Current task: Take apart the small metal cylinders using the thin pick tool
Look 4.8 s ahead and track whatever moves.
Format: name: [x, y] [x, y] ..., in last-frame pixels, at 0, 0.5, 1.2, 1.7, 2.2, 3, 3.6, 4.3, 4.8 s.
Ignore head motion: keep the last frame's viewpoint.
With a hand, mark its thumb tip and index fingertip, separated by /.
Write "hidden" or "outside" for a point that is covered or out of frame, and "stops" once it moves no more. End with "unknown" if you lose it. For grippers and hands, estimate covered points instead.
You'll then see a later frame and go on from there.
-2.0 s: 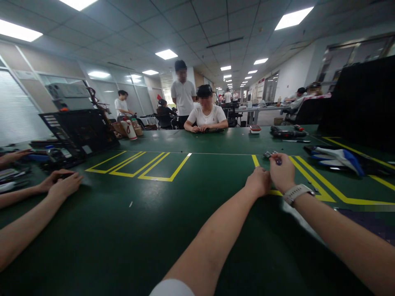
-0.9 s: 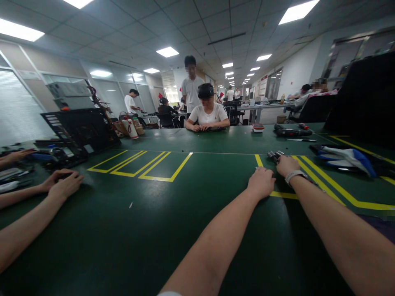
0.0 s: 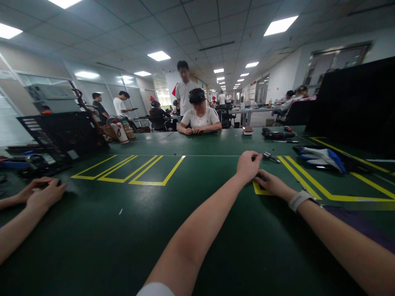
purple-handled thin pick tool: hidden hidden [210, 190] [213, 193] [212, 226] [248, 216] [251, 242] [242, 246] [241, 246]
small hollow metal cylinder: hidden hidden [207, 205] [202, 217] [197, 193] [207, 203] [208, 203] [212, 214] [212, 213]
metal cylinder with dark shaft: [254, 157] [260, 168] [270, 185] stops
left hand: [262, 155]/[262, 157] [287, 192]/[282, 189] [216, 209]/[218, 195] [207, 225]/[206, 216] [203, 188]/[201, 189] [207, 204]/[210, 194] [209, 208]/[210, 194] [216, 220]/[216, 204] [214, 218]/[215, 203]

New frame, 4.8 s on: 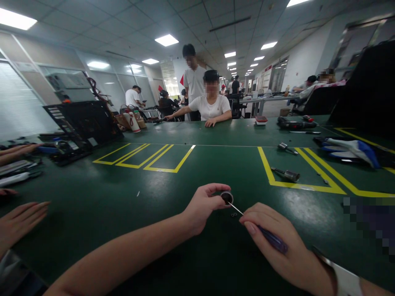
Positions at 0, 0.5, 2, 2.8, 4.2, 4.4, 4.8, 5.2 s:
purple-handled thin pick tool: [262, 230] [259, 232] [258, 235] [267, 232] [258, 232] [257, 231] [255, 239] [266, 217]
right hand: [249, 226]/[239, 229] [247, 227]/[241, 233] [245, 230]/[240, 236] [253, 224]/[249, 235] [248, 227]/[243, 233] [245, 226]/[240, 230] [243, 232]/[238, 237] [250, 211]/[249, 224]

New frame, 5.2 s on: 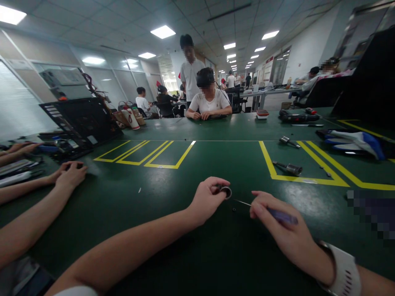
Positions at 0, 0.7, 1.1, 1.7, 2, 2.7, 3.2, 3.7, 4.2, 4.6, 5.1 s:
purple-handled thin pick tool: [269, 211] [270, 197] [266, 200] [273, 192] [265, 211] [264, 215] [258, 230] [260, 232] [259, 237] [259, 236] [256, 231]
small hollow metal cylinder: [225, 192] [225, 191] [226, 191] [229, 189] [230, 192] [232, 194] [232, 192] [232, 195] [230, 198] stops
left hand: [228, 194]/[230, 184] [226, 193]/[226, 182] [227, 194]/[226, 182] [230, 194]/[230, 181] [231, 196]/[233, 182] [233, 199]/[236, 184] [233, 197]/[230, 185] [233, 196]/[233, 188] [229, 197]/[232, 193] stops
right hand: [252, 206]/[251, 218] [259, 187]/[260, 201] [253, 192]/[254, 208] [265, 182]/[266, 196] [253, 207]/[248, 217] [252, 210]/[250, 221] [250, 223]/[243, 230] [249, 225]/[243, 230] [250, 227]/[245, 235] [248, 227]/[243, 232] [247, 225]/[243, 232]

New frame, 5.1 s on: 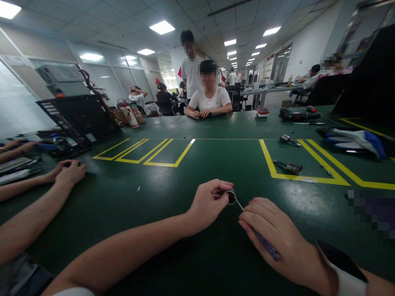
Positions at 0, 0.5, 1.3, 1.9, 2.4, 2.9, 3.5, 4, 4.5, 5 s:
purple-handled thin pick tool: [256, 231] [256, 234] [255, 233] [259, 238] [265, 241] [295, 159] hidden hidden [269, 171] [269, 189]
small hollow metal cylinder: [230, 197] [230, 197] [228, 198] [224, 192] hidden hidden [285, 174] [246, 169] [215, 165] [230, 181]
left hand: [229, 195]/[232, 191] [229, 195]/[232, 191] [228, 196]/[231, 192] [228, 194]/[235, 185] [287, 185]/[282, 162] unknown
right hand: [247, 225]/[243, 232] [246, 226]/[240, 231] [247, 225]/[241, 232] [249, 230]/[245, 238] [253, 231]/[246, 238] [280, 154]/[274, 151] [315, 164]/[318, 168] [307, 154]/[304, 157] [258, 163]/[249, 172] [257, 185]/[257, 192]

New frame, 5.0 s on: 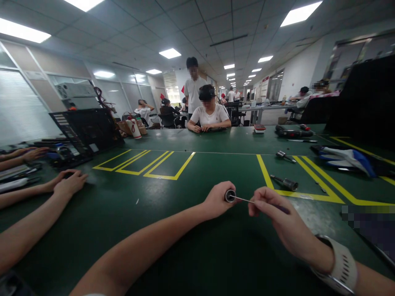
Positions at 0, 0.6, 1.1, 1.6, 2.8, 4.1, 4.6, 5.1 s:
purple-handled thin pick tool: [264, 205] [259, 207] [256, 205] [251, 201] [254, 201] [249, 198] stops
small hollow metal cylinder: [230, 196] [229, 196] [228, 195] [226, 190] [224, 190] [225, 191] [225, 192] [223, 188]
left hand: [239, 201]/[233, 196] [240, 200]/[233, 199] [237, 198]/[233, 197] [233, 194]/[229, 192] [229, 192]/[227, 191] [232, 194]/[228, 194] [228, 193]/[228, 193] [228, 192]/[227, 191]
right hand: [254, 200]/[254, 207] [255, 200]/[254, 206] [252, 200]/[250, 204] [252, 196]/[250, 198] [248, 196]/[245, 200] [249, 191]/[245, 194] [249, 192]/[246, 196] [250, 191]/[250, 196]

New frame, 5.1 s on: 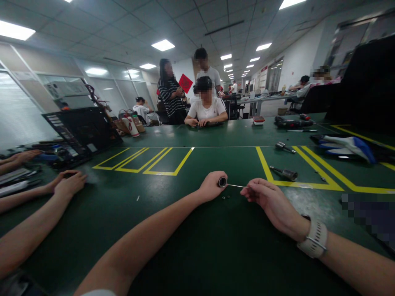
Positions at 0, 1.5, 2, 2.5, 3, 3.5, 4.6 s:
purple-handled thin pick tool: [249, 188] [246, 188] [246, 188] [251, 189] [253, 184] [253, 191] [247, 200]
small hollow metal cylinder: [222, 182] [225, 186] [225, 186] [225, 185] [228, 192] [231, 192] hidden
left hand: [226, 185]/[226, 184] [227, 187]/[228, 187] [225, 186]/[228, 187] [225, 185]/[227, 185] [239, 203]/[231, 194] [240, 198]/[237, 191] [301, 175]/[294, 167]
right hand: [248, 183]/[248, 188] [245, 183]/[243, 185] [247, 182]/[246, 185] [250, 182]/[251, 188] [251, 182]/[253, 184] [241, 191]/[239, 189] [236, 200]/[231, 193]

